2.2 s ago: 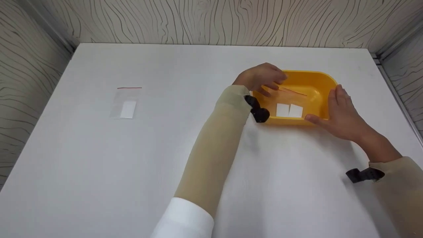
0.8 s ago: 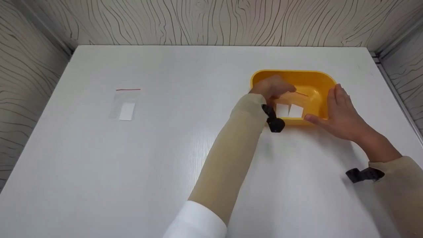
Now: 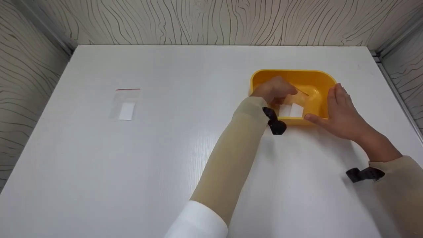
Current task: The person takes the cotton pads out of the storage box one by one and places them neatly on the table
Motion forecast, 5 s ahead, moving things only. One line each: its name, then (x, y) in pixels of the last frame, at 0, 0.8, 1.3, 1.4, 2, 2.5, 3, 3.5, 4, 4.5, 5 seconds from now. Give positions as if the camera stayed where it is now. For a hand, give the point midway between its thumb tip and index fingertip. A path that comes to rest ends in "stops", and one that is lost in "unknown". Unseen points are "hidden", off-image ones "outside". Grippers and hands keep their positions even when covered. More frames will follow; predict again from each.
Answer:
clear zip bag with white cotton pad: (295, 104) (293, 104) (292, 103) (292, 103) (290, 102) (290, 101) (291, 100) (293, 98) (295, 96) (291, 94) (292, 93)

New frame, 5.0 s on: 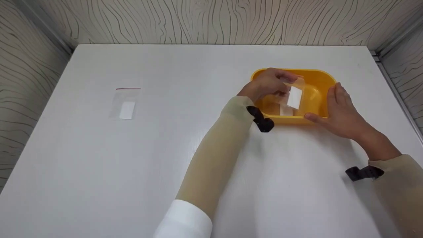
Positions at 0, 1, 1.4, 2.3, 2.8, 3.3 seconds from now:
clear zip bag with white cotton pad: (291, 92) (286, 88) (283, 81) (273, 72) (264, 70) hidden
left hand: (298, 92) (291, 87) (286, 81) (277, 74) (267, 72) unknown

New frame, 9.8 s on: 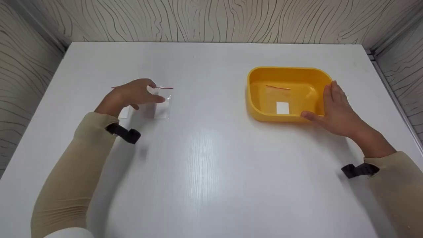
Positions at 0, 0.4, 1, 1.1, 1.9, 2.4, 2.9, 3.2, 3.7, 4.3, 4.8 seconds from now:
left hand: (166, 100) (165, 95) (169, 84) (170, 82) (185, 78) (195, 78) (208, 77) (215, 77) (228, 75) (242, 75) unknown

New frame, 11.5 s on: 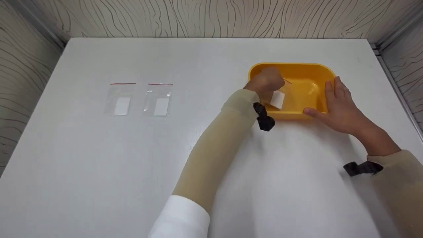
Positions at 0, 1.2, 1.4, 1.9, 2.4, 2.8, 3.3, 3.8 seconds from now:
clear zip bag with white cotton pad: (277, 93) (277, 97) (276, 96) (279, 94) (282, 91) (288, 85) (290, 82) (289, 79)
left hand: (286, 91) (284, 96) (285, 94) (286, 96) (288, 92) (292, 86) (293, 82) (292, 79)

